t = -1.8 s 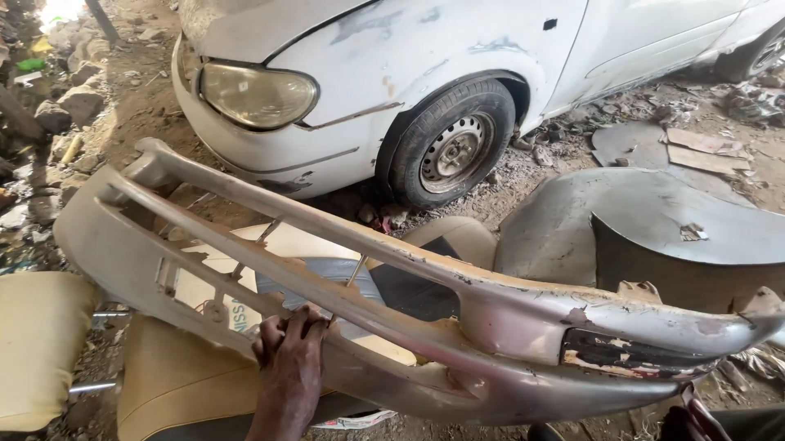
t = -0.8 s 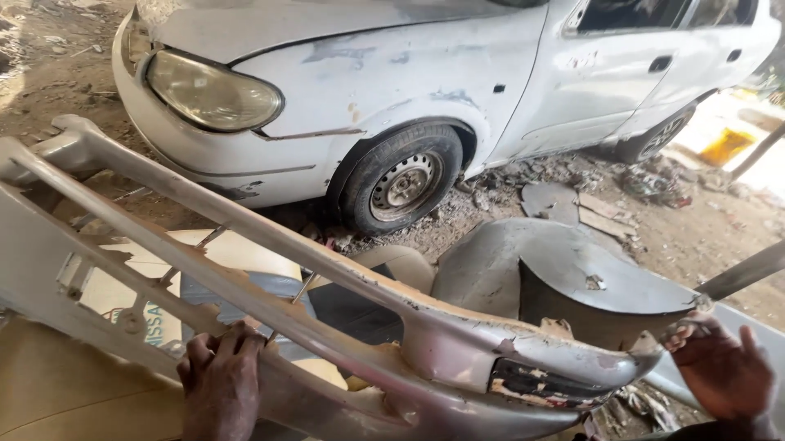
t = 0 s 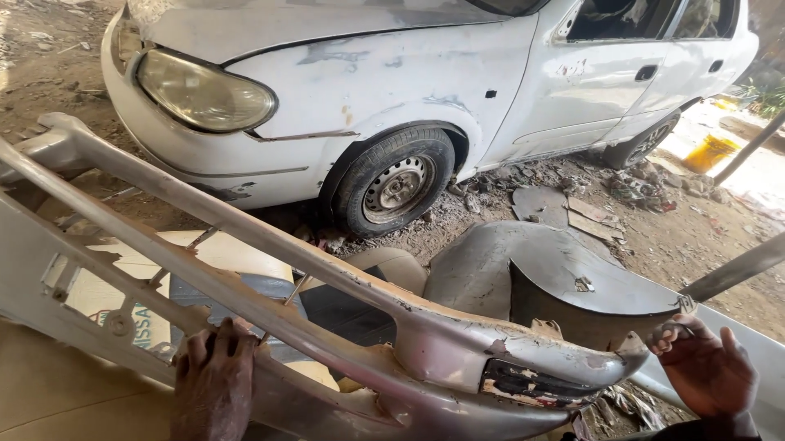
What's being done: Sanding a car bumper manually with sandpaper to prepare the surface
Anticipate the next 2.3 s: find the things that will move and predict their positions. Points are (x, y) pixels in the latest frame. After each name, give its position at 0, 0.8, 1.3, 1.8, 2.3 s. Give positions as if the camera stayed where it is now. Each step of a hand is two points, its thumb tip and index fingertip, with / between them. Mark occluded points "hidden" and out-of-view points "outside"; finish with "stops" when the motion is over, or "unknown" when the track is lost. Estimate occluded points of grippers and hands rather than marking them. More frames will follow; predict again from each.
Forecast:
left hand: (252, 358)/(245, 331) (238, 374)/(257, 336) (241, 365)/(260, 337) stops
right hand: (727, 329)/(677, 320) (746, 306)/(687, 307) (757, 350)/(698, 334) (747, 334)/(670, 343) (750, 328)/(672, 331)

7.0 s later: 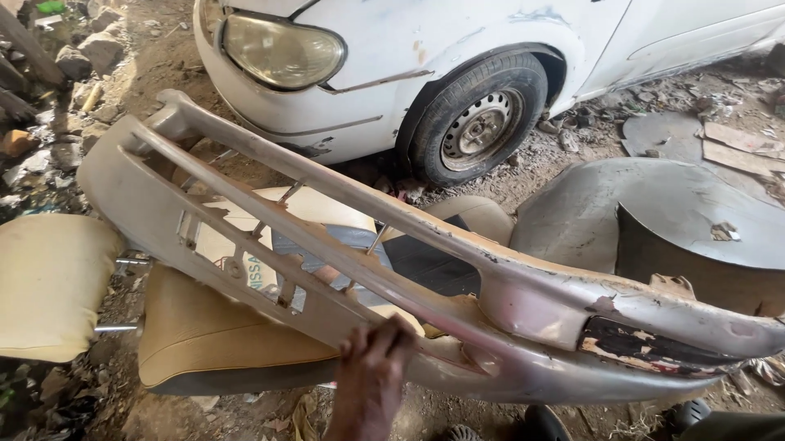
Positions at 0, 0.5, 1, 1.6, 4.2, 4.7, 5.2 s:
folded piece of sandpaper: (402, 323) (370, 311) (404, 332) (424, 341) (441, 346) stops
left hand: (385, 363)/(407, 331) (370, 344)/(383, 317) (385, 381)/(408, 341) (431, 383)/(423, 344) (442, 399)/(443, 351) (439, 405)/(443, 354) (437, 403)/(438, 354)

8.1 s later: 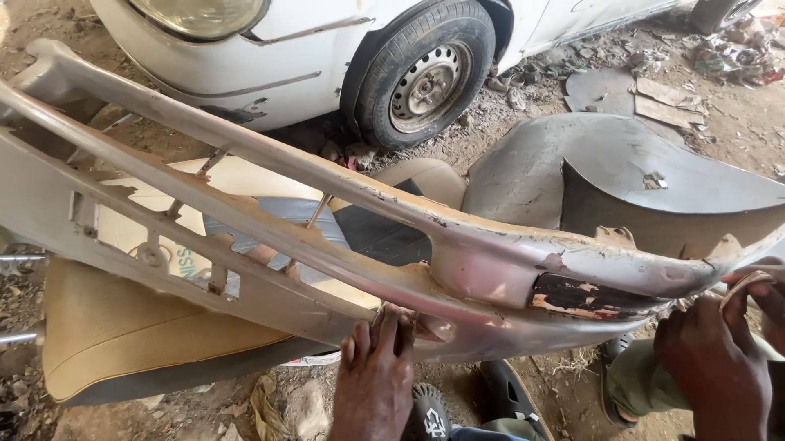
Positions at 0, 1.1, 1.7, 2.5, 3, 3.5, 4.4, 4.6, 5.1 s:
folded piece of sandpaper: (397, 312) (400, 312) (399, 314) (399, 321) (426, 350) (423, 346) (414, 328) (427, 343) (414, 328)
left hand: (401, 375)/(403, 322) (404, 363)/(406, 314) (403, 367)/(401, 321) (389, 371)/(404, 327) (422, 384)/(426, 344) (416, 379)/(416, 338) (417, 367)/(414, 327) (424, 376)/(421, 339) (414, 361)/(413, 327)
right hand: (721, 315)/(698, 336) (739, 250)/(716, 232) (731, 235)/(697, 245) (732, 239)/(698, 251) (733, 238)/(696, 248) (732, 238)/(696, 251) (737, 240)/(705, 256) (742, 238)/(702, 251) (739, 241)/(700, 247)

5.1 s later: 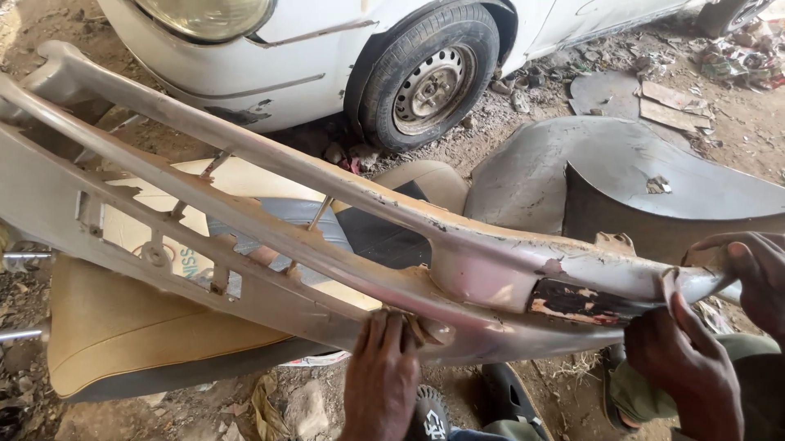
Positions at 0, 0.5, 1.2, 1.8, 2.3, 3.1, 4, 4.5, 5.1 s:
folded piece of sandpaper: (413, 325) (419, 329) (407, 323) (403, 320) (391, 319) (395, 319) stops
left hand: (414, 357)/(412, 324) (420, 364)/(416, 327) (416, 354)/(411, 322) (402, 348)/(402, 322) (394, 356)/(401, 327) (396, 352)/(408, 327) (401, 361)/(410, 329) (397, 370)/(406, 330) (400, 371)/(408, 319)
right hand: (740, 242)/(702, 249) (737, 241)/(698, 250) (739, 240)/(699, 251) (741, 242)/(700, 249) (741, 241)/(701, 249) (740, 240)/(702, 255) (708, 286)/(696, 246) (708, 286)/(697, 252) (659, 272)/(641, 253)

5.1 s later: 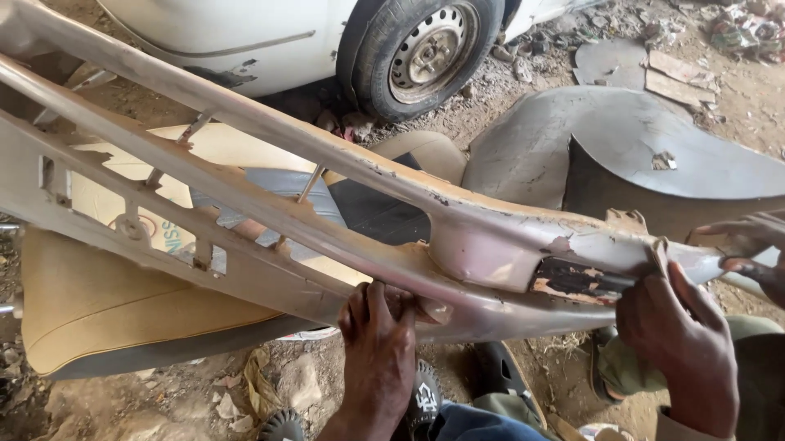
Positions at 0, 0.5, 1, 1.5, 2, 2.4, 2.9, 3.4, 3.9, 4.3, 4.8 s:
left hand: (398, 352)/(407, 300) (408, 339)/(410, 297) (407, 340)/(408, 300) (398, 347)/(406, 315) (401, 339)/(409, 314) (403, 338)/(411, 309) (400, 337)/(413, 309) (405, 338)/(411, 313) stops
right hand: (675, 256)/(657, 237) (678, 260)/(664, 262) (685, 259)/(691, 289) (677, 258)/(668, 280) (720, 269)/(706, 233) stops

